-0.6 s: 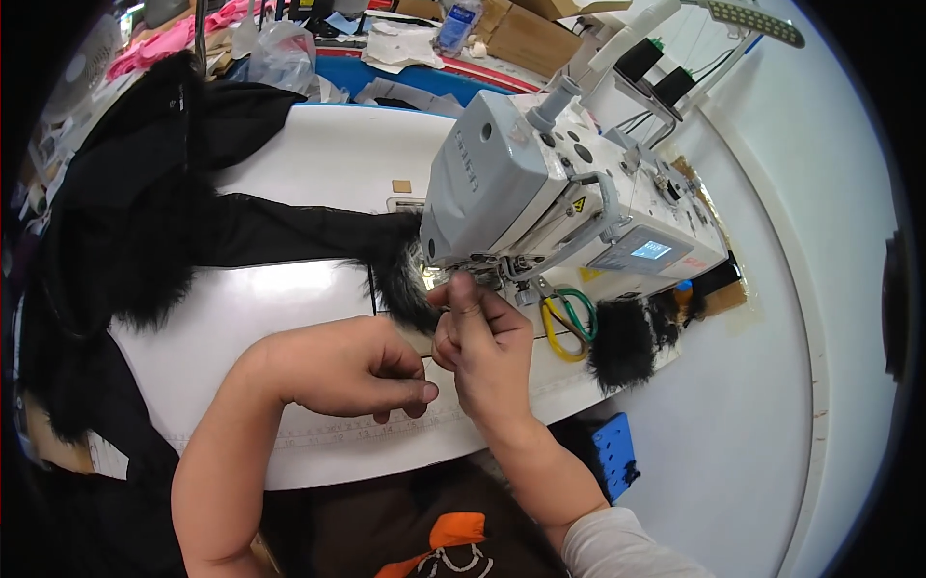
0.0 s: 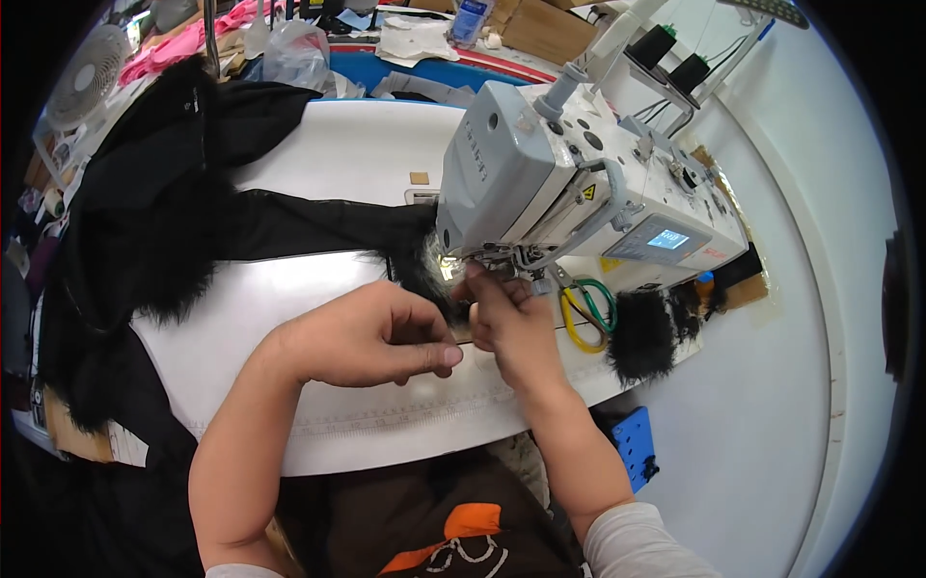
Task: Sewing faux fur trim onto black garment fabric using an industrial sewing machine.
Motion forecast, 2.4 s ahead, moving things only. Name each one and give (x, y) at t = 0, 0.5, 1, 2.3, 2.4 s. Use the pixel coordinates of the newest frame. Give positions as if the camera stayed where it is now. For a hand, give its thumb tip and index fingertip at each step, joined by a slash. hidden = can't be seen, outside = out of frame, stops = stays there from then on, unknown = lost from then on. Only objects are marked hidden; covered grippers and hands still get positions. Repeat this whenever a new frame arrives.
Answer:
scissors with yellow and green handles: (579, 301) (579, 301) (579, 301) (581, 371) (584, 361)
black faux fur cuff trim: (420, 275) (446, 289) (474, 292) stops
left hand: (453, 359)/(447, 360) (420, 285)/(446, 261) (437, 310)/(474, 283) (453, 325)/(474, 309) (453, 320)/(473, 303)
right hand: (473, 263)/(460, 292) (451, 262)/(442, 289) (516, 353)/(522, 374) (585, 398)/(583, 353) (586, 388)/(588, 344)

